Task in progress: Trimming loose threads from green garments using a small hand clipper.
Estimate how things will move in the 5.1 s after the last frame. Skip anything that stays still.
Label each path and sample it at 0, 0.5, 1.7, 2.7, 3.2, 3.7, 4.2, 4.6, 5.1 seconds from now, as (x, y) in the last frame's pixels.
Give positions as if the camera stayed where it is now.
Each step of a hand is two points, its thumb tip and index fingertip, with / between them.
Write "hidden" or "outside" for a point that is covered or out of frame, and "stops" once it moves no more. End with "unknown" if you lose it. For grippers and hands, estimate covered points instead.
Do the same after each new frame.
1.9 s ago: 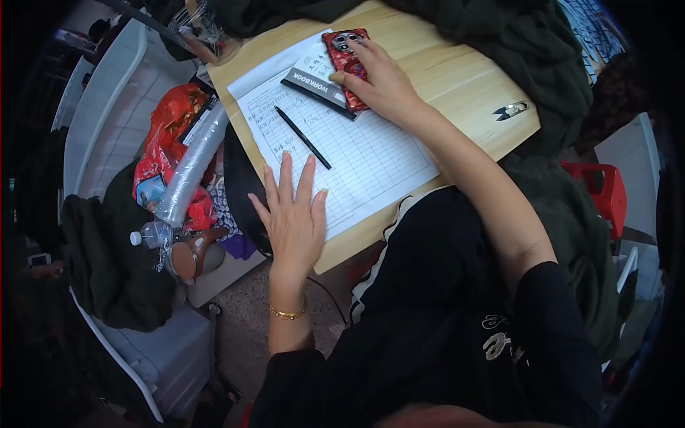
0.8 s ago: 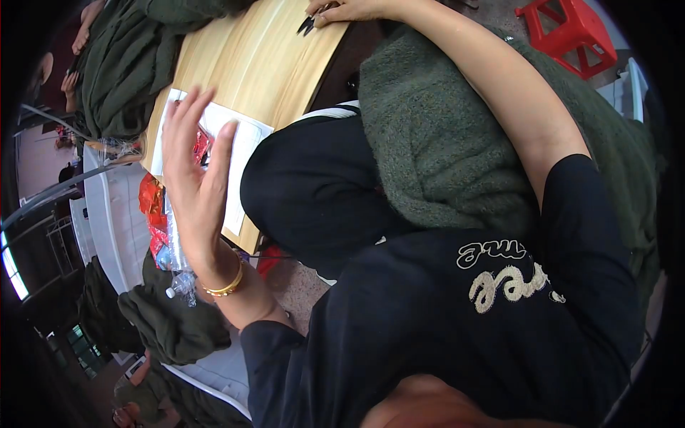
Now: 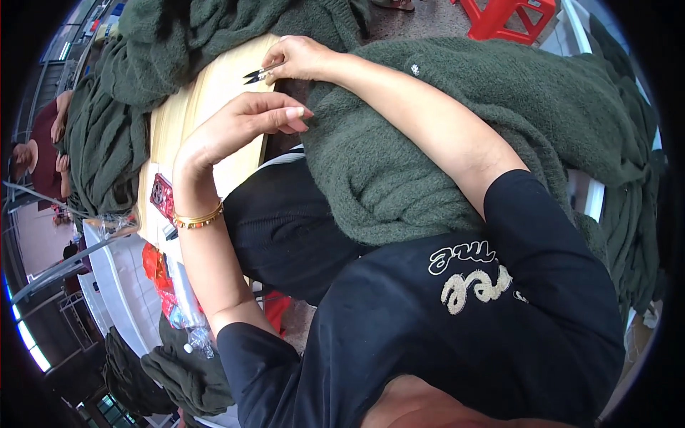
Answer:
small thread clipper: (262, 74) hidden (460, 31) (467, 56) (480, 37) (481, 34) (444, 54) (422, 67) (422, 79)
green fuzzy buttoned cardigan: (407, 160) (413, 142) (415, 154) (427, 149) (428, 147) (430, 148) (419, 149) stops
left hand: (297, 114)/(310, 116) (349, 77)/(348, 64) (346, 110)/(359, 85) (393, 83)/(397, 78) (413, 106)/(416, 70) (411, 90)/(410, 89) (387, 60)/(391, 59) (388, 53)/(396, 50) (393, 53)/(401, 54)
right hand: (268, 81)/(265, 65) outside (444, 45)/(422, 31) (449, 82)/(447, 71) (458, 60)/(456, 55) (463, 61)/(460, 55) (444, 64)/(422, 39) (436, 73)/(415, 61) (432, 85)/(410, 74)

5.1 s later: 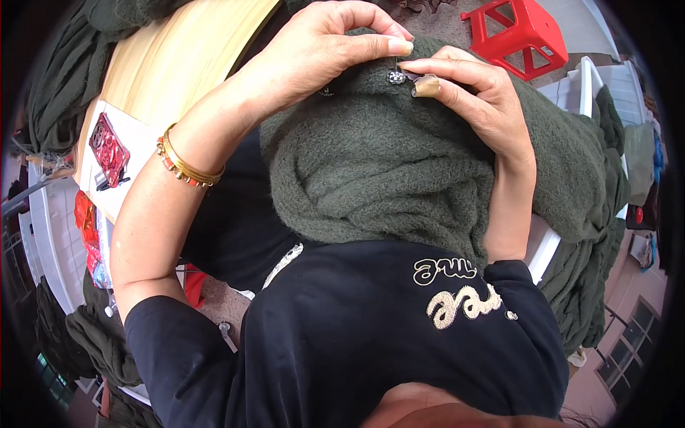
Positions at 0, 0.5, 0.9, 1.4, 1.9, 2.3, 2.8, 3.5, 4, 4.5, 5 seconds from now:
small thread clipper: (417, 78) (432, 55) (446, 43) (490, 77) (524, 61) (532, 66) (500, 50) (421, 44) (426, 42) (430, 44) (579, 30)
green fuzzy buttoned cardigan: (383, 150) (373, 150) (366, 145) (382, 141) (378, 129) (383, 125) (380, 128) (375, 141) (384, 137) (399, 154) (387, 120)
left hand: (399, 40)/(407, 44) (325, 46)/(326, 55) (340, 69)/(334, 76) (422, 21)/(411, 56) (349, 26)/(341, 42) (360, 21)/(353, 20) outside/(361, 2) (386, 13)/(418, 17) (381, 23)/(407, 27) (383, 13)/(385, 17) (461, 151)/(470, 137)
right hand: (428, 88)/(407, 68) (436, 67)/(421, 49) (454, 48)/(439, 21) (440, 82)/(436, 62) (493, 54)/(477, 36) (507, 60)/(492, 42) (477, 50)/(469, 32) (429, 68)/(414, 33) (434, 66)/(421, 30) (441, 60)/(426, 31) (587, 35)/outside

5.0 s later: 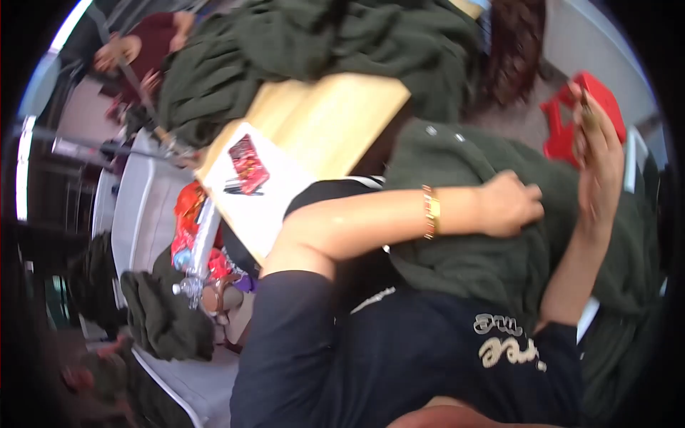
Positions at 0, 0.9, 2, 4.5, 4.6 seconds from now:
small thread clipper: (586, 112) (560, 62) hidden (533, 136) (522, 143)
green fuzzy buttoned cardigan: (471, 203) (460, 228) (432, 147) (297, 56) (297, 56)
left hand: (521, 228)/(528, 217) (491, 220)/(494, 189) (129, 20)/(133, 21) (413, 129)/(407, 126) (412, 106)/(413, 110)
right hand: (588, 115)/(574, 88) (530, 66)/(515, 54) (454, 67)/(443, 68) (520, 146)/(513, 143) (506, 160)/(499, 154)

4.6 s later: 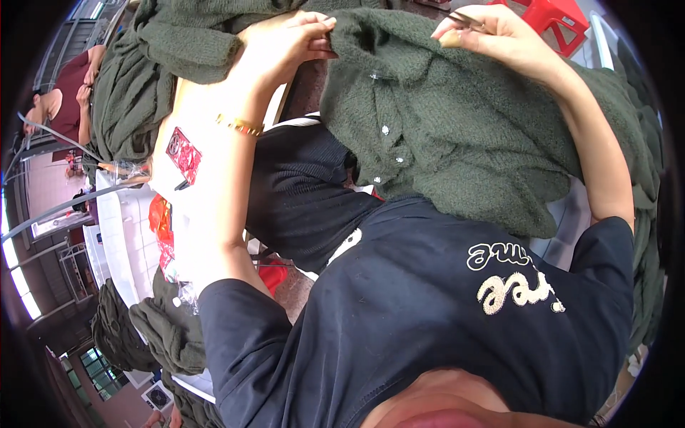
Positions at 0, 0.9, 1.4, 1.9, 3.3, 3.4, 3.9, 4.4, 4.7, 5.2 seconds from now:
small thread clipper: (464, 20) (483, 12) (492, 8) (515, 24) outside outside outside outside hidden (495, 1)
green fuzzy buttoned cardigan: (455, 91) (476, 68) (493, 92) (492, 87) (434, 9) outside (167, 107) (294, 47) (437, 24) (463, 70)
left hand: (325, 23)/(330, 28) (306, 34)/(309, 28) (410, 65)/(426, 56) (425, 47)/(428, 51) outside outside (112, 163)/(110, 132) (205, 71)/(227, 47) (368, 1)/outside (375, 36)/(382, 24)
right hand: (451, 42)/(441, 39) (475, 1)/(479, 5) (486, 14)/(471, 0) (494, 31)/(485, 30) outside outside (89, 68)/(110, 62) outside outside (475, 10)/(478, 29)

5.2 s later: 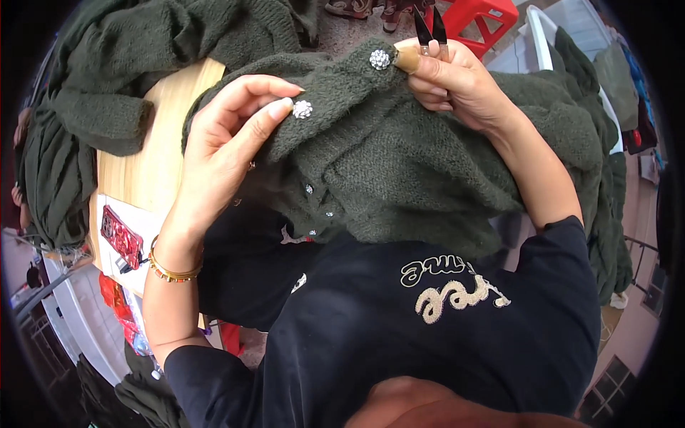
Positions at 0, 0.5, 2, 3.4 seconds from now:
small thread clipper: (431, 36) (402, 44) (399, 77) (341, 91)
green fuzzy buttoned cardigan: (391, 134) (374, 154) (363, 163) (338, 171)
left hand: (286, 109)/(293, 88) (327, 111)/(321, 67) (305, 103)/(317, 95) (283, 86)/(279, 82)
right hand: (405, 51)/(407, 73) (376, 66)/(367, 88) (373, 102)/(361, 90) (352, 102)/(321, 75)

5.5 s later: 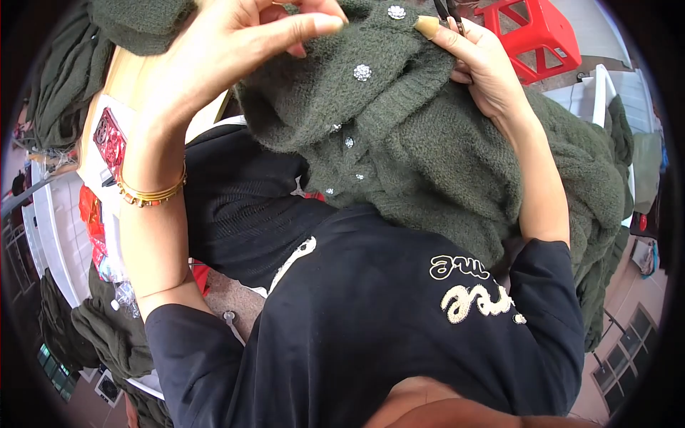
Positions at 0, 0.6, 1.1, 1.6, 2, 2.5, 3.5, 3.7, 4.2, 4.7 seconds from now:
small thread clipper: (449, 15) (446, 11) (443, 12) (445, 22) (427, 24) (399, 40) (420, 24) (425, 24) (460, 9) (460, 31)
green fuzzy buttoned cardigan: (412, 112) (420, 112) (422, 104) (417, 106) (410, 105) (407, 114) (412, 110) (414, 114) (413, 105) (417, 92)
left hand: (354, 7)/(352, 15) (343, 65)/(338, 52) (333, 39)/(324, 32) (343, 42)/(335, 36) (349, 21)/(335, 24) (355, 14)/(346, 24) (289, 37)/(285, 49) (309, 98)/(283, 110) (318, 63)/(312, 81) (330, 23)/(336, 45)
right hand: (432, 31)/(419, 29) (431, 28)/(419, 23) (428, 30)/(417, 28) (427, 27)/outside (421, 41)/outside (406, 58)/(380, 23) (427, 38)/(413, 14) (431, 37)/(420, 13) (454, 26)/(449, 1) (424, 45)/(422, 39)

